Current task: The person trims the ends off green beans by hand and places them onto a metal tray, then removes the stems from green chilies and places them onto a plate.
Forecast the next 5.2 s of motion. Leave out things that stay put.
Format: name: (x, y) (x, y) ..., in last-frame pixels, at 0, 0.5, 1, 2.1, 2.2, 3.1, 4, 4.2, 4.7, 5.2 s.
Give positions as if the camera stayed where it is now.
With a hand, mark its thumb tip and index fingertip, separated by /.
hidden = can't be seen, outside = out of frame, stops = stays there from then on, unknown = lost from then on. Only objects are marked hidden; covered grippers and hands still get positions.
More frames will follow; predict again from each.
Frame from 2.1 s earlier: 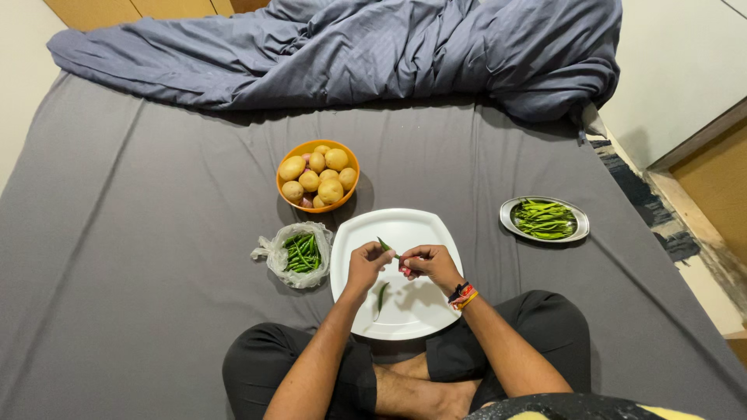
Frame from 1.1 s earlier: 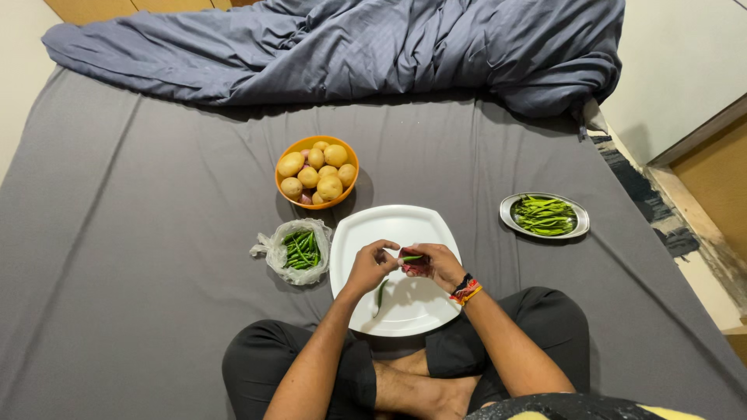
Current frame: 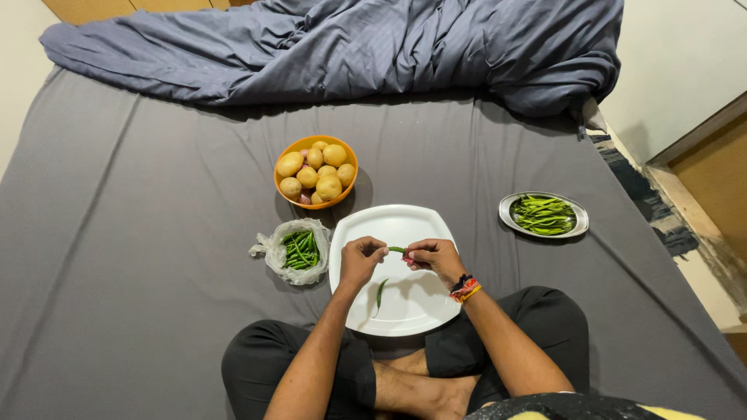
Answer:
green chili: (397, 250) (390, 249) (390, 235) (392, 223) stops
green chili: (379, 294) (379, 294) (379, 294) (379, 294) (379, 294) (405, 257) hidden hidden hidden hidden
small dark red wrapper: (409, 257) (421, 248) (427, 243) (423, 246) (420, 247) (420, 260) (405, 267) stops
left hand: (387, 250)/(386, 248) (376, 250)/(376, 248) (379, 247)/(371, 229) (379, 230)/(380, 234) (386, 252)/(375, 254) (396, 265)/(396, 259) (397, 263)/(396, 258) (396, 262)/(395, 258) (396, 261)/(394, 252) (396, 260)/(395, 260)
right hand: (412, 250)/(408, 249) (425, 241)/(422, 239) (431, 236)/(428, 234) (428, 240)/(425, 237) (425, 241)/(422, 239) (422, 244)/(412, 250) (405, 260)/(401, 259) (406, 259)/(402, 256) (405, 261)/(400, 258) (402, 264)/(399, 262)

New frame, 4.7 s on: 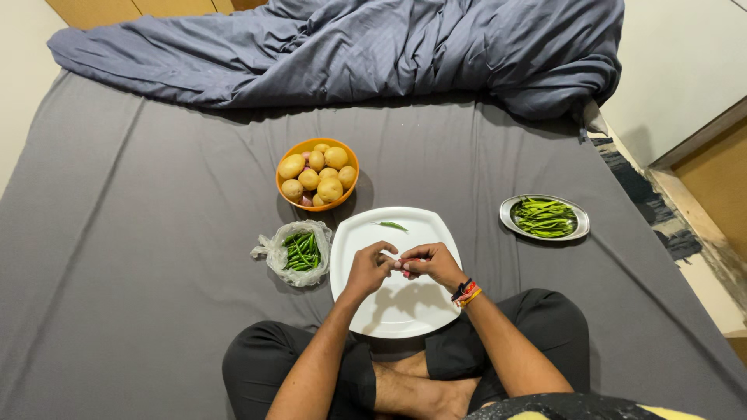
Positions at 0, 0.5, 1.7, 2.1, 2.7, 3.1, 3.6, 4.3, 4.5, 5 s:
green chili: hidden hidden hidden (399, 257) (397, 253) (381, 241) (394, 246) (393, 255) (394, 253) (386, 248)
small dark red wrapper: (409, 271) (407, 273) (407, 268) (412, 263) (412, 258) (415, 256) (405, 264) (404, 261) (406, 257) (428, 239)
left hand: (397, 263)/(395, 255) (397, 263)/(396, 262) (396, 262)/(396, 259) (394, 260)/(391, 257) (388, 256)/(386, 252) (385, 249)/(386, 252) (398, 255)/(396, 264) (385, 251)/(386, 252) (383, 251)/(383, 252) (373, 248)/(374, 249)
right hand: (406, 263)/(401, 260) (403, 266)/(400, 264) (407, 261)/(404, 258) (411, 258)/(407, 253) (414, 252)/(410, 249) (419, 243)/(412, 247) (406, 257)/(401, 253) (407, 257)/(402, 254) (410, 253)/(407, 250) (434, 234)/(431, 232)

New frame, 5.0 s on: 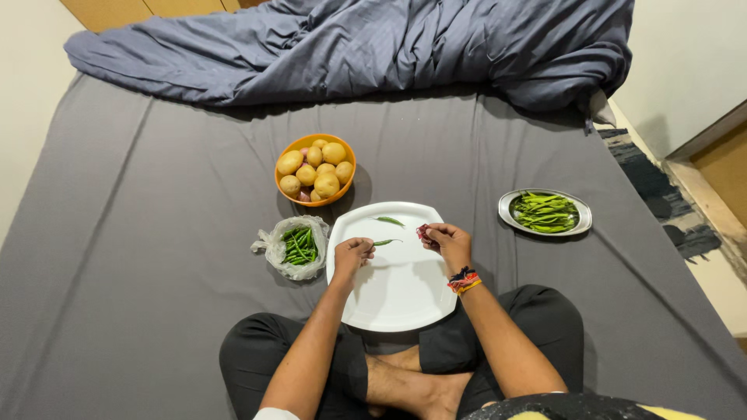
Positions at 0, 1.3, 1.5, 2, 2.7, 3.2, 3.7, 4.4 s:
green chili: (383, 243) hidden hidden (395, 219) (386, 221) stops
small dark red wrapper: (425, 234) (428, 236) (428, 235) (416, 245) (406, 254) (399, 264) (399, 261) (407, 258)
left hand: (370, 243)/(372, 244) (402, 223)/(403, 218) (399, 226)/(401, 216) (394, 229)/(391, 214) (336, 243)/(330, 237) (393, 255)/(390, 249) (385, 252)/(381, 254) (297, 238)/(285, 234)
right hand: (431, 229)/(428, 228) (432, 230)/(430, 229) (430, 230)/(428, 229) (424, 233)/(413, 235) (415, 240)/(404, 246) (402, 251)/(393, 257) (402, 250)/(394, 249) (409, 248)/(402, 247)

